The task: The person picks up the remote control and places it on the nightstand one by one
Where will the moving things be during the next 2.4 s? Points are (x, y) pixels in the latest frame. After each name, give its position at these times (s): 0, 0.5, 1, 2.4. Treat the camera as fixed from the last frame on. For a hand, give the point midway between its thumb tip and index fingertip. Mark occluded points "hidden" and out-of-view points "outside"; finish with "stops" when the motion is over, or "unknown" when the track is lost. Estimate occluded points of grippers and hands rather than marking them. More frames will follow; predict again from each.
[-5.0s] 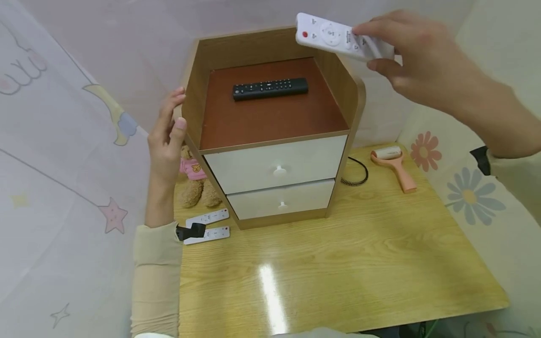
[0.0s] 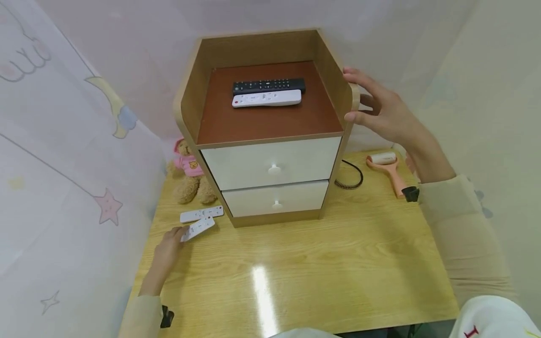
white remote control: (198, 228) (172, 206) (158, 183) (198, 111)
left hand: (179, 236) (153, 219) (138, 196) (166, 120)

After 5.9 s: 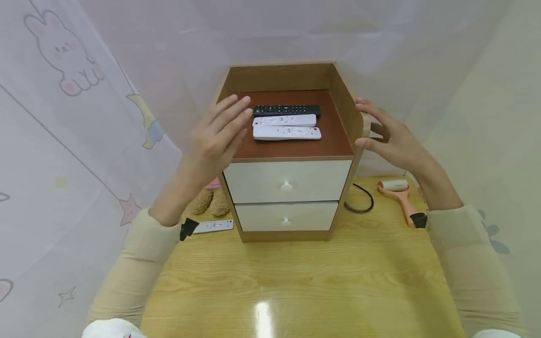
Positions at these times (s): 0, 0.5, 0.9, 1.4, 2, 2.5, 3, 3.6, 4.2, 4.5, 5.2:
white remote control: (212, 226) (212, 226) (212, 226) (215, 228) (214, 230) (208, 229) (197, 220) (180, 202) (168, 179) (160, 171) (157, 147)
left hand: (241, 119) (175, 169) (204, 217) (206, 227) (200, 231) (193, 234) (183, 226) (169, 209) (159, 189) (155, 181) (154, 158)

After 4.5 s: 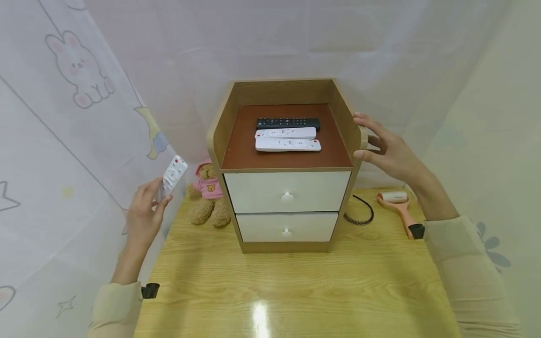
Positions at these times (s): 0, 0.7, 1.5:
white remote control: (171, 177) (173, 156) (207, 126)
left hand: (160, 189) (160, 166) (186, 138)

